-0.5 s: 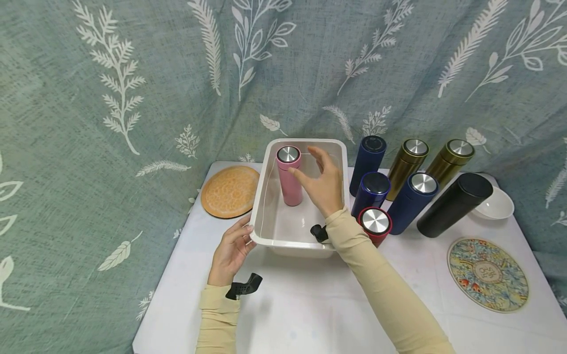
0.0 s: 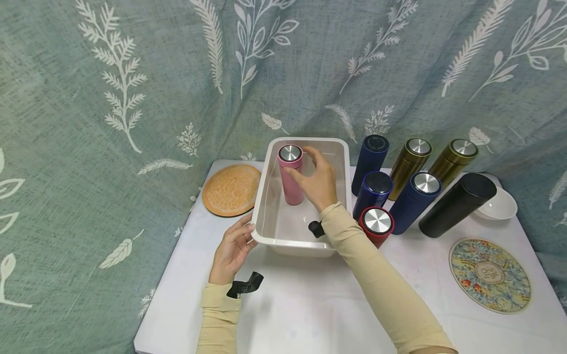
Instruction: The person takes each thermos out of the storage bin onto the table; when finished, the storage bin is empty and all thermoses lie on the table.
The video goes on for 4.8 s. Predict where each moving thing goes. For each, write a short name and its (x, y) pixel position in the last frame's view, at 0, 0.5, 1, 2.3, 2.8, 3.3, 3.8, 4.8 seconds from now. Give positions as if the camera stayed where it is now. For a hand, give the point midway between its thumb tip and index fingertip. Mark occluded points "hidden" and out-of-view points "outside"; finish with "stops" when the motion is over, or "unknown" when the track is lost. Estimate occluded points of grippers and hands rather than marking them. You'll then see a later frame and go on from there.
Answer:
pink thermos: (291, 176) (292, 176) (292, 175) (292, 176) (291, 178) (291, 177) (288, 170) (313, 169)
right hand: (285, 158) (285, 160) (282, 159) (279, 160) (279, 163) (279, 160) (275, 155) (304, 151)

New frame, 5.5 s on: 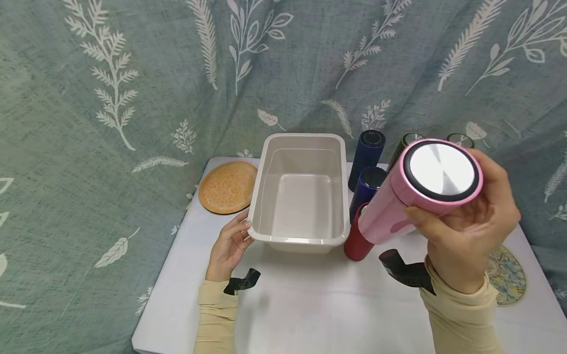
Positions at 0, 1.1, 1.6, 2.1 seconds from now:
pink thermos: (415, 196) (430, 223) (409, 229) (409, 231)
right hand: (417, 177) (432, 206) (409, 216) (410, 219)

